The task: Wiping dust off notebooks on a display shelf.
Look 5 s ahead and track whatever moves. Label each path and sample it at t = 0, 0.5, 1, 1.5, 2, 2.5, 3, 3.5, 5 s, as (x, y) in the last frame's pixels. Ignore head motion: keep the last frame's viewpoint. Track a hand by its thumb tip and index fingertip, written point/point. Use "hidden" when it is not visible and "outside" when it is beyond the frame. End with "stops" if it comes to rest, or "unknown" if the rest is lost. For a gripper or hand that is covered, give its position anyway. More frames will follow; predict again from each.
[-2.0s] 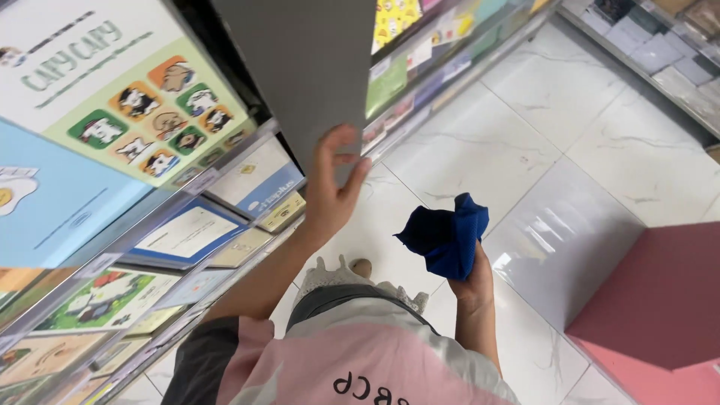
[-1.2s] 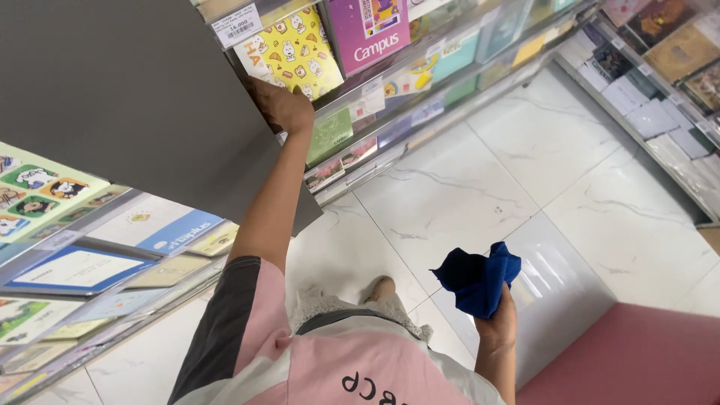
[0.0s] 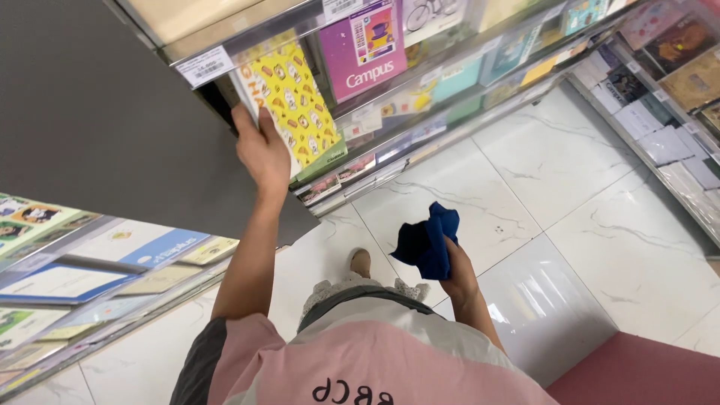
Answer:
blue cleaning cloth: (428, 243) (364, 175) (430, 223) (450, 214) (405, 214) (421, 218) (407, 206) (418, 211) (581, 185)
yellow cartoon-patterned notebook: (288, 104) (382, 185) (376, 167) (380, 176) (281, 99) (273, 92) (261, 92) stops
purple Campus notebook: (363, 48) (363, 48) (363, 48) (363, 48) (363, 48) (363, 48) (360, 61) (352, 64) (492, 175)
left hand: (262, 111)/(251, 102) (344, 211)/(335, 173) (338, 179)/(342, 164) (340, 189)/(338, 177) (253, 104)/(240, 99) (231, 84)/(207, 84) (339, 73)/(308, 61) (336, 71)/(307, 54) (469, 163)/(472, 148)
right hand: (445, 236)/(431, 234) (348, 219)/(346, 172) (439, 223)/(421, 211) (443, 202)/(415, 191) (428, 213)/(416, 203) (445, 215)/(432, 211) (430, 204)/(415, 204) (443, 211)/(428, 208) (576, 179)/(559, 168)

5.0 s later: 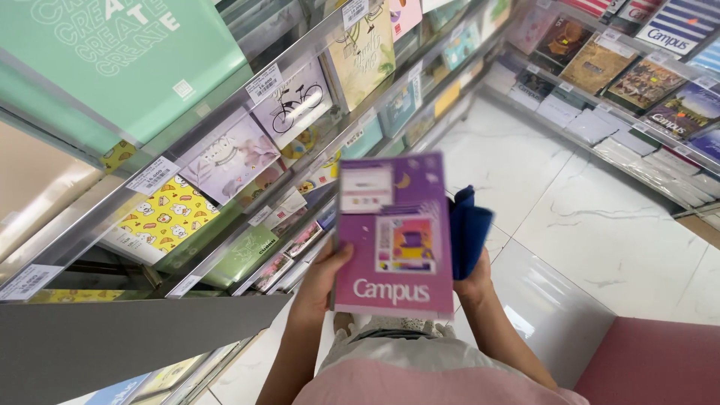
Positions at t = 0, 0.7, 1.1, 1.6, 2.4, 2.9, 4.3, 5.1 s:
blue cleaning cloth: (469, 231) (412, 257) (414, 255) (425, 262) (484, 247) (497, 241) (541, 127) (528, 126)
purple Campus notebook: (394, 236) (320, 208) (235, 166) (237, 158) (245, 160) stops
left hand: (351, 247)/(357, 226) (300, 240)/(296, 230) (214, 187)/(196, 180) (209, 171)/(195, 178) (386, 225)/(375, 211) (430, 196)/(427, 188) outside outside
right hand: (464, 225)/(446, 219) (415, 234)/(397, 230) (433, 240)/(418, 234) (447, 249)/(432, 245) (506, 243)/(487, 241) (518, 237)/(504, 236) (562, 121)/(550, 120) (549, 117)/(536, 120)

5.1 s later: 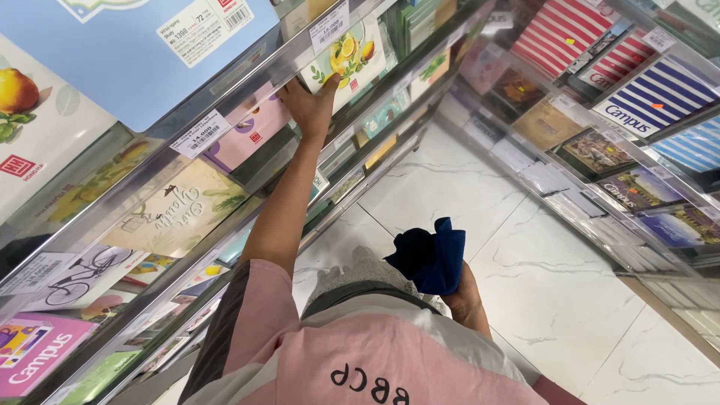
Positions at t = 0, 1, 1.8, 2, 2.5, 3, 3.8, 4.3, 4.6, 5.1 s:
blue cleaning cloth: (429, 258) (428, 164) (528, 152) (500, 170) (465, 194) (498, 209) (479, 213) (487, 214) (505, 214) (520, 215)
lemon tea notebook: (347, 62) (448, 160) (454, 184) (431, 164) (342, 92) (317, 73) (316, 64) (309, 65) (299, 65) (299, 65)
left hand: (338, 80)/(297, 65) (402, 179)/(403, 170) (419, 203)/(425, 191) (407, 191)/(404, 176) (340, 118)/(321, 111) (309, 81)/(294, 76) (304, 74)/(282, 67) (323, 93)/(264, 91) (388, 120)/(345, 99) (387, 140)/(364, 104)
right hand: (452, 252)/(439, 251) (415, 210)/(409, 156) (489, 166)/(465, 157) (478, 165)/(454, 153) (487, 193)/(472, 182) (520, 204)/(504, 194) (499, 213)/(484, 209) (507, 211)/(485, 207) (524, 209)/(499, 204) (542, 212)/(521, 207)

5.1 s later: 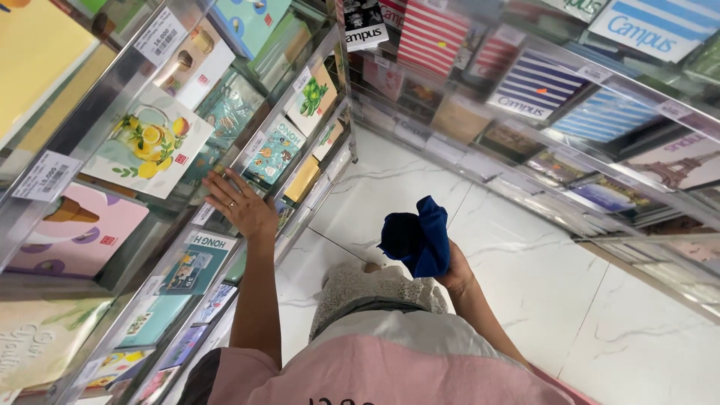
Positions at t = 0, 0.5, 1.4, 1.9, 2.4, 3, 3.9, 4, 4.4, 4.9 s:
blue cleaning cloth: (417, 237) (415, 240) (439, 165) (483, 114) (519, 120) (594, 152) outside outside (662, 124) outside
light blue striped Campus notebook: (652, 25) (652, 25) (652, 25) (652, 25) (652, 25) (647, 28) (632, 153) (641, 150) (685, 89) (635, 175)
left hand: (270, 192)/(223, 170) (261, 194)/(226, 166) (364, 110)/(347, 93) (411, 96)/(412, 91) (557, 30)/(560, 10) (632, 16)/(617, 17) (604, 124)/(619, 115) (620, 120)/(636, 114) (641, 87)/(654, 82) (608, 141)/(617, 144)
right hand: (436, 232)/(419, 229) (434, 232)/(420, 233) (460, 157)/(440, 157) (485, 108)/(488, 102) (525, 112)/(523, 114) (604, 145)/(597, 151) (678, 92)/outside (702, 96)/outside (618, 135)/(666, 111) (710, 189)/(709, 175)

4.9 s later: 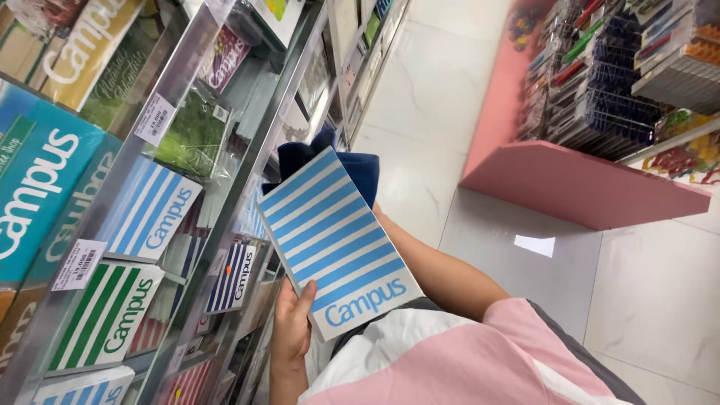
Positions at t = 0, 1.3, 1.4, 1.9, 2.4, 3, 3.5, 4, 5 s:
blue cleaning cloth: (338, 164) (317, 241) (323, 237) (337, 213) (346, 182) (407, 169) (441, 136) (438, 102) (442, 61)
light blue striped Campus notebook: (338, 242) (173, 226) (172, 217) (175, 214) (168, 227) stops
left hand: (312, 283)/(309, 263) (138, 259)/(131, 258) (139, 248)/(138, 246) (154, 237)/(137, 259) (172, 236)/(169, 254) (311, 101)/(292, 96) (289, 20)/(254, 31) (277, 19)/(258, 26) outside
right hand: (344, 185)/(332, 190) (319, 224)/(309, 231) (324, 220)/(314, 226) (345, 198)/(338, 208) (353, 166)/(345, 177) (421, 154)/(410, 159) (454, 122)/(445, 128) (451, 86)/(443, 92) (455, 42)/(443, 49)

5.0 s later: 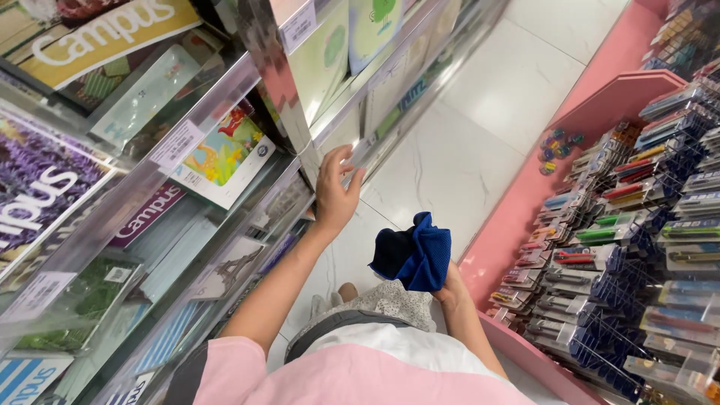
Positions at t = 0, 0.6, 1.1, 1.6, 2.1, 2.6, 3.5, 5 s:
blue cleaning cloth: (412, 253) (482, 176) (500, 153) (590, 85) (529, 96) (499, 80) outside outside
pink gingham notebook: hidden outside outside (542, 94) (491, 84) (455, 72) outside outside
left hand: (360, 169)/(347, 145) outside outside (504, 66)/(501, 76) (476, 53)/(474, 50) (444, 60)/(446, 58) (457, 18)/outside (441, 8)/outside
right hand: (431, 240)/(419, 238) (501, 164)/(486, 165) (517, 141)/(504, 145) (558, 90)/(539, 87) (517, 103)/(511, 98) (501, 102)/(509, 70) outside outside

